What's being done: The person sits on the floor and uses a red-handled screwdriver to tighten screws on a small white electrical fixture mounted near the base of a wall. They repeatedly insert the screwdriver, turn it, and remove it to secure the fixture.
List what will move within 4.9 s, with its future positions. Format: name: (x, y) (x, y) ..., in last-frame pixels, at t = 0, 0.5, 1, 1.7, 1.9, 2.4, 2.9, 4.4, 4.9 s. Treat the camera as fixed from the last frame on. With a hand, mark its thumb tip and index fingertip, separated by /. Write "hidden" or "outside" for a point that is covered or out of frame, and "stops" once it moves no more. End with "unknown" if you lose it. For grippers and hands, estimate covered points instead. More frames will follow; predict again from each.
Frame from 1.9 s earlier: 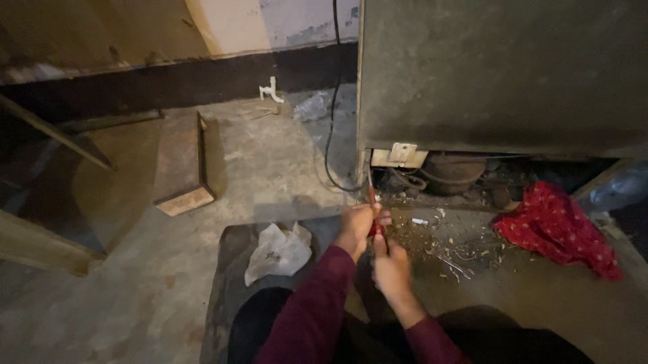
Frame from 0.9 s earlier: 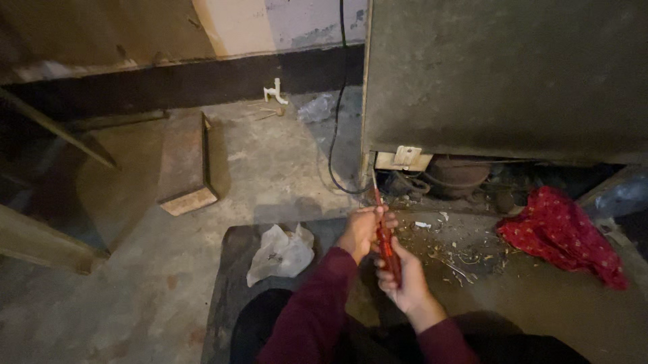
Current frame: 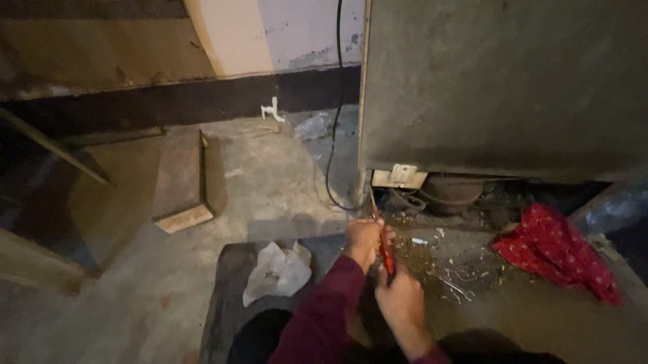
left hand: (382, 219)/(381, 220) (383, 222)/(384, 224) (381, 224)/(383, 226) (382, 225)/(383, 229) (380, 221)/(383, 226) (384, 225)/(385, 229) (384, 227)/(386, 229) stops
right hand: (383, 259)/(382, 261) (387, 261)/(379, 265) (393, 259)/(378, 262) (383, 260)/(377, 264) (382, 260)/(378, 262) (380, 262)/(376, 274) (383, 263)/(377, 271) (379, 261)/(382, 270) (389, 256)/(375, 268)

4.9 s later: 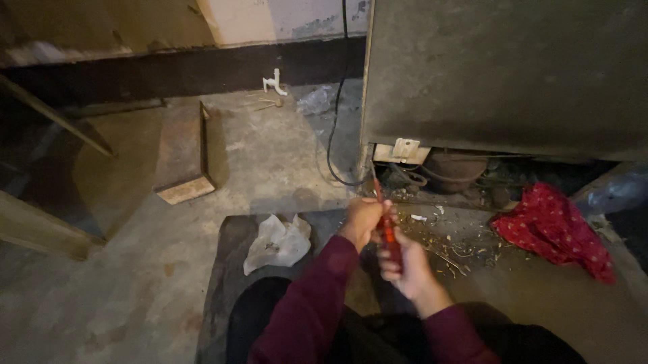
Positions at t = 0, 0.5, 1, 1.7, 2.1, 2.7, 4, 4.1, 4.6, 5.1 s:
red-handled screwdriver: (386, 222) (385, 219) (382, 220) (387, 227) (382, 223) (390, 234) (431, 245) (432, 251) (426, 264) (431, 266)
left hand: (392, 199)/(395, 206) (381, 202)/(392, 204) (383, 204)/(387, 205) (392, 205)/(381, 210) (381, 214)/(387, 215) (391, 226)/(391, 223) (399, 263)/(397, 252) (395, 268)/(391, 260) (392, 269)/(383, 268) (392, 269)/(384, 267)
right hand: (393, 229)/(378, 241) (388, 231)/(378, 242) (384, 232)/(390, 250) (399, 227)/(389, 240) (391, 236)/(392, 235) (390, 250)/(393, 247) (433, 257)/(439, 269) (431, 261)/(438, 269) (427, 272)/(429, 272) (436, 274)/(442, 279)

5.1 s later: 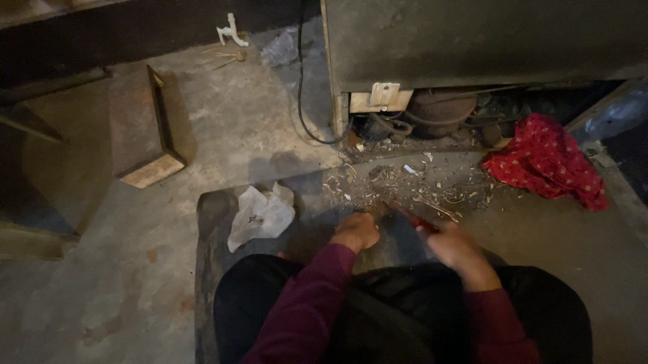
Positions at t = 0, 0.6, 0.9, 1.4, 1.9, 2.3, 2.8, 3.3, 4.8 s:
red-handled screwdriver: (417, 221) (424, 210) (422, 200) (427, 189) (407, 196) (408, 198) (420, 200) (409, 197) (409, 193)
left hand: (377, 229)/(369, 228) (377, 227)/(369, 227) (378, 221)/(375, 215) (382, 214)/(379, 201) (374, 196)/(373, 176) (376, 165)/(377, 135) (372, 166)/(371, 145) (361, 177)/(363, 153) (365, 182)/(367, 155)
right hand: (422, 229)/(429, 233) (429, 220)/(438, 223) (424, 211)/(430, 213) (425, 202)/(429, 192) (408, 207)/(412, 197) (410, 209)/(411, 201) (424, 210)/(424, 212) (411, 208)/(412, 206) (410, 202)/(411, 202)

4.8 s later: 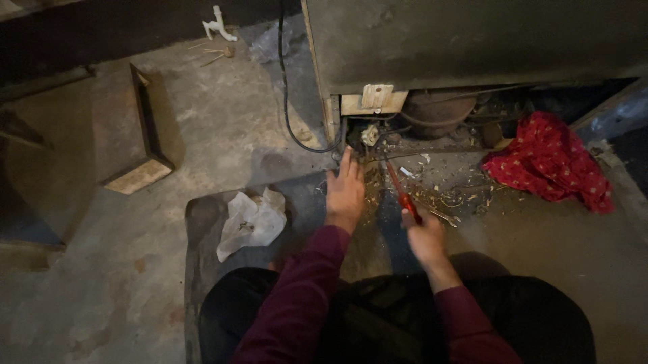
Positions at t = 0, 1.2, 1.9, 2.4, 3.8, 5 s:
left hand: (357, 191)/(359, 162) (373, 168)/(358, 132) (367, 142)/(349, 130) (363, 144)/(359, 125) (366, 148)/(361, 130) (363, 133)/(359, 118)
right hand: (405, 211)/(407, 210) (405, 201)/(407, 199) stops

